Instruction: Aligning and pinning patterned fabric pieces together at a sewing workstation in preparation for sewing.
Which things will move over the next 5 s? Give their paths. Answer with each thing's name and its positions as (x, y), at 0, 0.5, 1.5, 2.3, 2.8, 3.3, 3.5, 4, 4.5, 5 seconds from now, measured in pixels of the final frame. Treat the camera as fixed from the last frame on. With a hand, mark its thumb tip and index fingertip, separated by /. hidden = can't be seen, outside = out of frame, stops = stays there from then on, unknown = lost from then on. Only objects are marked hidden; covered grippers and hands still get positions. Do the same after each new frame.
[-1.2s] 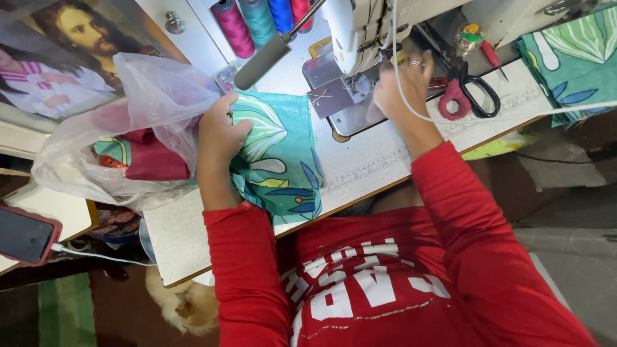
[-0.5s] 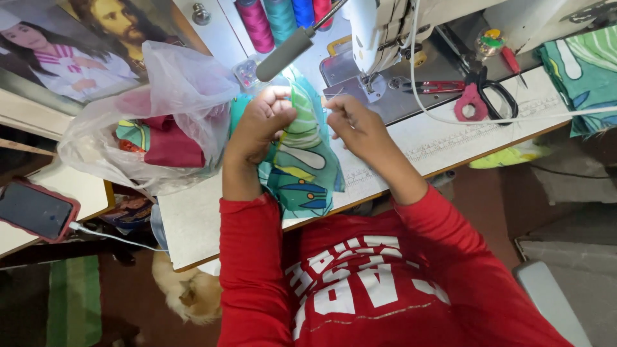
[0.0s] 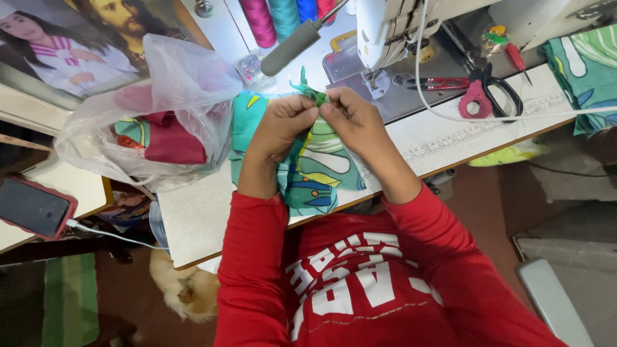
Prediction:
teal fabric piece with green and yellow leaves: (325, 147) (361, 130) (382, 142) (406, 143) (408, 140) (406, 139) (406, 141) (399, 146) (377, 153) (370, 154)
teal fabric piece with yellow and blue fronds: (265, 149) (265, 149) (287, 153) (290, 154) (295, 146) (309, 157) (305, 155) (311, 149) hidden hidden
teal fabric piece with blue monstera leaves: hidden hidden hidden hidden hidden hidden hidden (247, 182) (276, 139) (251, 152)
left hand: (320, 110)/(318, 109) (290, 108)/(290, 110) (294, 125)/(285, 92) (294, 111)/(295, 102) (278, 85)/(279, 86) (283, 147)/(276, 125) (264, 180)/(260, 156) (338, 191)/(311, 154) (244, 153)/(270, 142) (214, 167)/(236, 149)
right hand: (323, 104)/(321, 102) (439, 111)/(440, 112) (356, 160)/(366, 126) (379, 159)/(392, 127) (382, 158)/(393, 124) (378, 162)/(384, 128) (377, 165)/(383, 129) (377, 172)/(378, 136) (351, 177)/(353, 142) (346, 179)/(345, 144)

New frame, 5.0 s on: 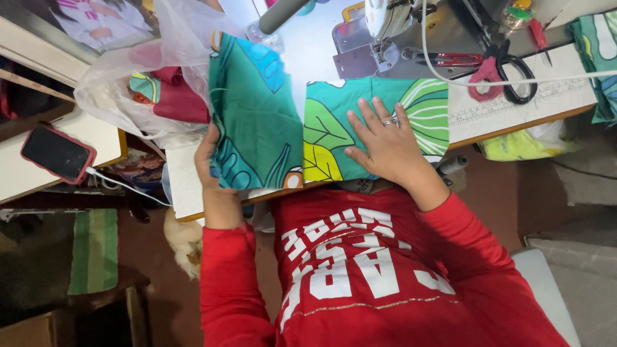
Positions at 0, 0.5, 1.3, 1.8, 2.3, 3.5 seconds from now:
teal fabric piece with green and yellow leaves: (375, 128) (358, 127) (320, 171) stops
teal fabric piece with yellow and blue fronds: hidden hidden hidden hidden (265, 151) (229, 161)
teal fabric piece with blue monstera leaves: (255, 116) (237, 112) (281, 120) (320, 126) (375, 129) (367, 141)
left hand: (218, 126)/(241, 111) (200, 133)/(219, 111) (237, 150)/(260, 130) (274, 141)/(272, 132) (224, 152)/(218, 136) (305, 162)/(290, 125)
right hand: (346, 150)/(350, 116) (328, 151)/(328, 115) (344, 113)/(347, 110) (367, 104)/(372, 102) (408, 94)/(405, 93) (353, 94)/(351, 87)

